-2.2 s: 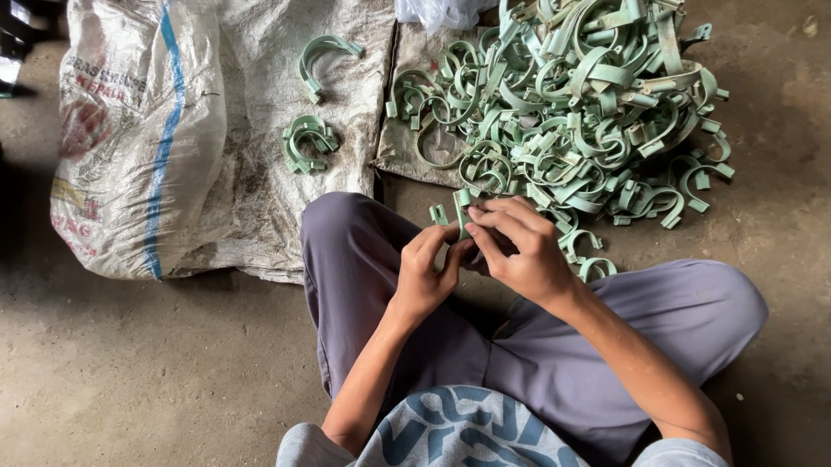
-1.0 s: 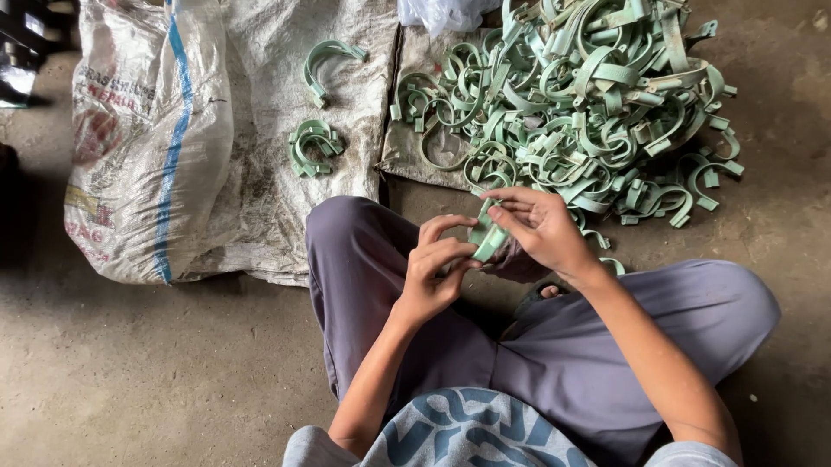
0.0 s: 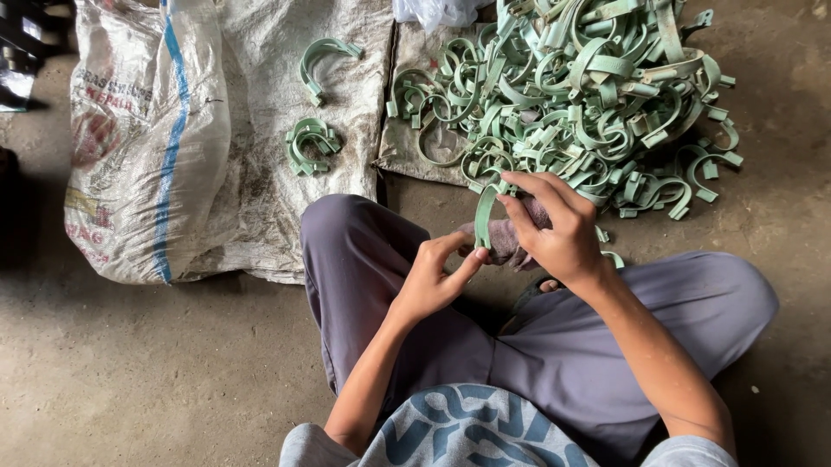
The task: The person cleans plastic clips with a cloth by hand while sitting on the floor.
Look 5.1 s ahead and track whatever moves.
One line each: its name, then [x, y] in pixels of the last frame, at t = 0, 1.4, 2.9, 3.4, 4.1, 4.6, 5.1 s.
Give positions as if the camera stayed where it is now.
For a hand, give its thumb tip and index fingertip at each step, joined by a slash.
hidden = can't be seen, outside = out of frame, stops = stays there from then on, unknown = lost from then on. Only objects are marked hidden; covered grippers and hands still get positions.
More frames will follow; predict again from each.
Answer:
mint green plastic clip: [486, 208] [460, 201] [466, 203] [455, 215] [455, 212] [454, 219] [453, 219]
purple cleaning cloth: [510, 233] [480, 257] [491, 263] [552, 209] [545, 221] [547, 224] [473, 245]
left hand: [486, 251]/[481, 254] [456, 240]/[456, 240] [447, 234]/[458, 249] [451, 234]/[461, 251] [441, 238]/[451, 244] stops
right hand: [502, 191]/[502, 177] [470, 231]/[457, 225] [461, 230]/[454, 232] [467, 215]/[461, 198] [461, 233]/[455, 222] [470, 216]/[460, 210] [467, 211]/[457, 205]

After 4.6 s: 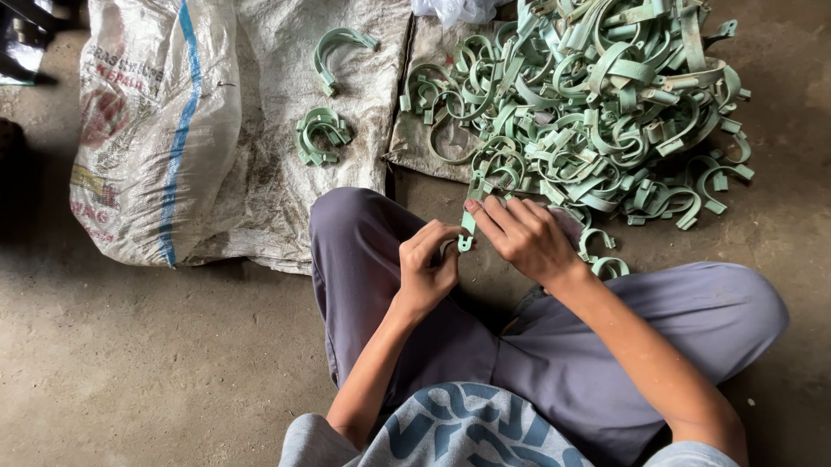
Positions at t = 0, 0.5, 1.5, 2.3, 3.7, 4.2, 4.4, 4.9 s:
mint green plastic clip: [470, 217] [468, 217] [473, 211] [474, 235] [481, 213] [477, 215] [479, 217] [465, 206]
purple cleaning cloth: [564, 227] [487, 244] [580, 222] [519, 259] [521, 245] [520, 231] [535, 223] [521, 244]
left hand: [459, 237]/[469, 239] [453, 236]/[467, 236] [462, 237]/[473, 237] [440, 222]/[446, 217] [474, 244]/[483, 245] [461, 246]/[474, 256] [463, 246]/[483, 251] [439, 227]/[452, 250]
right hand: [486, 215]/[475, 208] [482, 209]/[472, 203] [493, 214]/[479, 214] [509, 193]/[494, 203] [496, 209]/[489, 204] [514, 199]/[518, 180] [511, 194]/[508, 186] [514, 197]/[501, 179]

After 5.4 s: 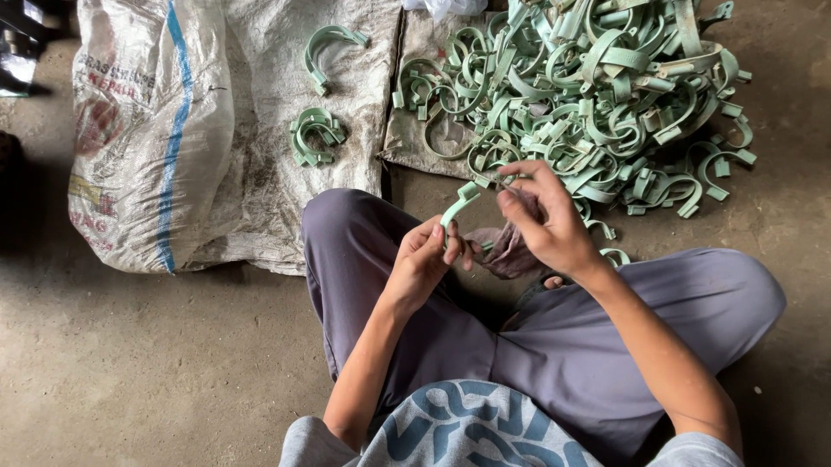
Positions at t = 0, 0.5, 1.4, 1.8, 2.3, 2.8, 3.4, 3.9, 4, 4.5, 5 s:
mint green plastic clip: [456, 209] [458, 211] [464, 217] [457, 212] [464, 217] [434, 202] [435, 209] stops
purple cleaning cloth: [510, 244] [508, 216] [522, 225] [499, 227] [493, 227] [507, 230] [492, 247] [497, 236] [495, 242] [497, 242] [503, 250]
left hand: [441, 224]/[458, 233] [439, 222]/[449, 233] [452, 230]/[468, 246] [443, 226]/[460, 244] [451, 231]/[467, 250] [423, 217]/[440, 232] [426, 217]/[440, 190] [441, 221]/[445, 216] [442, 220]/[446, 214] [449, 223]/[449, 216] [439, 220]/[443, 217]
right hand: [504, 199]/[499, 174] [493, 199]/[490, 192] [485, 209]/[486, 208] [501, 197]/[501, 193] [494, 201]/[494, 199] [498, 202]/[500, 198] [462, 241]/[464, 225] [479, 239]/[481, 215] [482, 234]/[478, 222] [464, 235]/[460, 231] [476, 233]/[470, 229]

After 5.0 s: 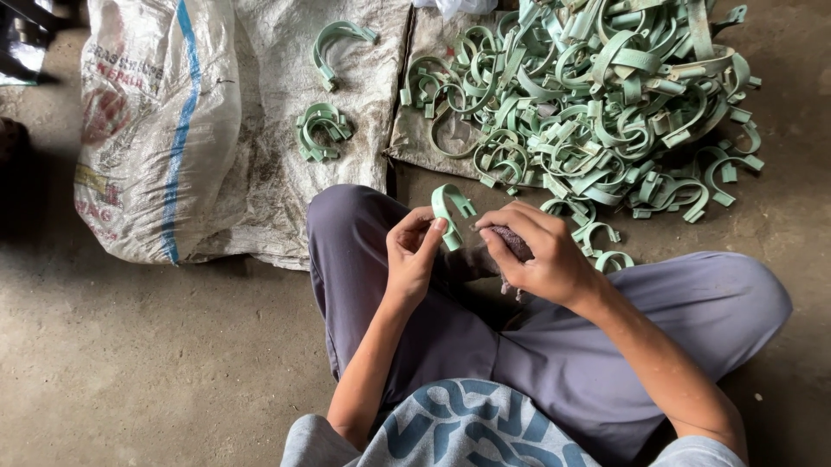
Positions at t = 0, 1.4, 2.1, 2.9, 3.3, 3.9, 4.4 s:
mint green plastic clip: [445, 210] [488, 204] [493, 235] [482, 222] [464, 255] [457, 251] [461, 229]
purple cleaning cloth: [510, 246] [541, 219] [514, 277] [570, 219] [552, 221] [589, 219] [523, 236]
left hand: [446, 215]/[450, 212] [482, 205]/[492, 202] [480, 221]/[494, 203] [485, 222]/[500, 227] [491, 238]/[502, 252] [480, 235]/[494, 249] [479, 212]/[492, 222]
right hand: [484, 229]/[478, 225] [516, 210]/[513, 188] [498, 251]/[499, 259] [494, 220]/[490, 216] [527, 201]/[526, 190] [498, 224]/[497, 221] [499, 218]/[495, 209]

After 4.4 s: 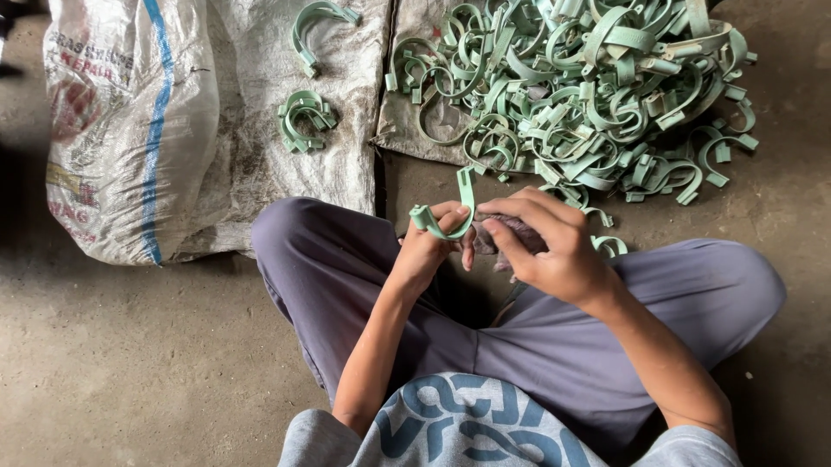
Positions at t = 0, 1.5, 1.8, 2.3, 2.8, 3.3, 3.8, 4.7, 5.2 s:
mint green plastic clip: [448, 226] [484, 195] [489, 195] [478, 196] [484, 185] [484, 192] [479, 191] [484, 172] [461, 189]
purple cleaning cloth: [510, 237] [541, 191] [579, 197] [508, 234] [515, 251] [563, 203] [499, 251] [541, 231] [508, 247]
left hand: [466, 208]/[480, 218] [448, 216]/[458, 228] [482, 245]/[481, 237] [482, 233]/[479, 232] [485, 238]/[477, 233] [484, 240]/[474, 245] [479, 238]/[466, 247] [477, 226]/[466, 216] [468, 256]/[476, 225]
right hand: [485, 219]/[480, 210] [494, 211]/[480, 210] [495, 207]/[486, 210] [516, 208]/[490, 192] [485, 220]/[479, 223] [498, 196]/[490, 188] [488, 193]/[481, 188] [517, 190]/[516, 179] [483, 198]/[483, 183]

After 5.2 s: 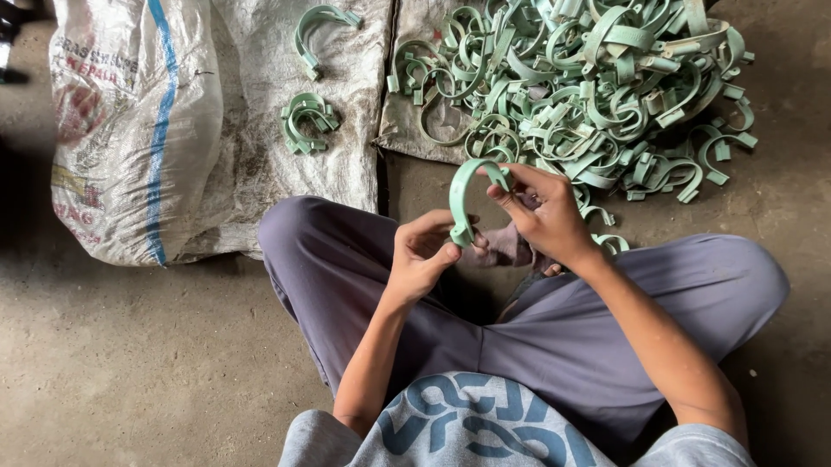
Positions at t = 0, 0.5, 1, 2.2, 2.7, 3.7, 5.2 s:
mint green plastic clip: [462, 184] [444, 186] [467, 182] [429, 165] [440, 168] [430, 158] [447, 215]
purple cleaning cloth: [509, 241] [519, 219] [473, 248] [532, 222] [523, 215] [504, 228] [503, 229]
left hand: [470, 249]/[477, 219] [463, 233]/[469, 217] [466, 230]/[468, 216] [444, 198]/[458, 189] [446, 199]/[459, 192] [456, 203]/[459, 207] [469, 231]/[461, 228]
right hand: [485, 192]/[484, 179] [501, 219]/[506, 198] [466, 222]/[458, 217] [446, 217]/[444, 221] [456, 213]/[456, 217] [464, 210]/[464, 208] [462, 226]/[469, 210]

